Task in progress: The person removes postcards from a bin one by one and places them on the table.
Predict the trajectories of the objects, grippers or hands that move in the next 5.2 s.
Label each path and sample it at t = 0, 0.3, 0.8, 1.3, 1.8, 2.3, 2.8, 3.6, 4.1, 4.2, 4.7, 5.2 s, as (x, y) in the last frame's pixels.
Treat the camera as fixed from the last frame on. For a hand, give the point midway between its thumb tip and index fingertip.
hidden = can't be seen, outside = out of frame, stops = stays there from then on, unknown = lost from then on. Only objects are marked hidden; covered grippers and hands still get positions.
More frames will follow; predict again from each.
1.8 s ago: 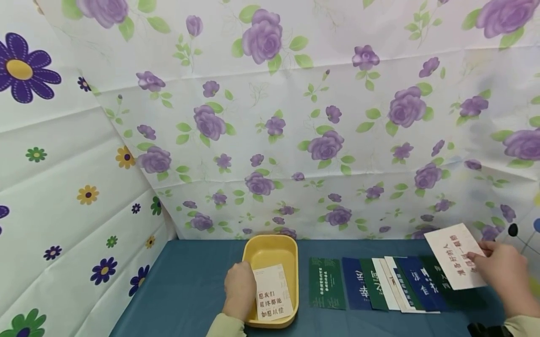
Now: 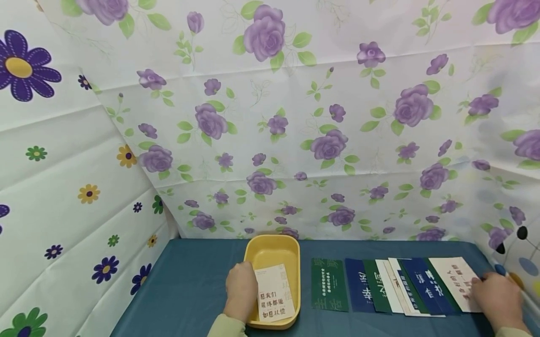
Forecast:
cream postcard with three lines of red text: (273, 293) (273, 293) (273, 293) (273, 293) (273, 293) (270, 293) (268, 291) (269, 292) (271, 291) (271, 290) (274, 281) (294, 258)
right hand: (473, 282) (471, 279) (419, 239) (347, 227) (293, 239) (263, 270) (267, 283) (271, 282) (273, 278) (273, 278) (274, 267) (296, 246)

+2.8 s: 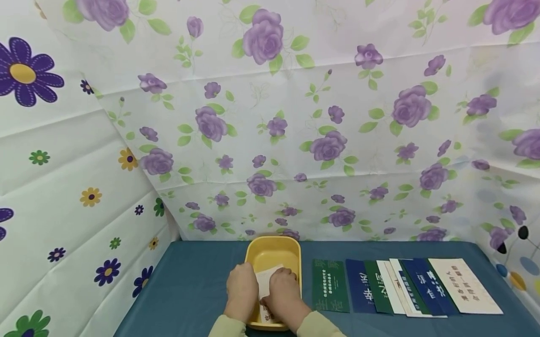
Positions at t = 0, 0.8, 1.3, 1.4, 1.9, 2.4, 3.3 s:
cream postcard with three lines of red text: (269, 292) (270, 293) (272, 293) (272, 292) (275, 283) (295, 259) hidden
right hand: (268, 285) (272, 284) (274, 279) (274, 280) (275, 269) (296, 247) unknown

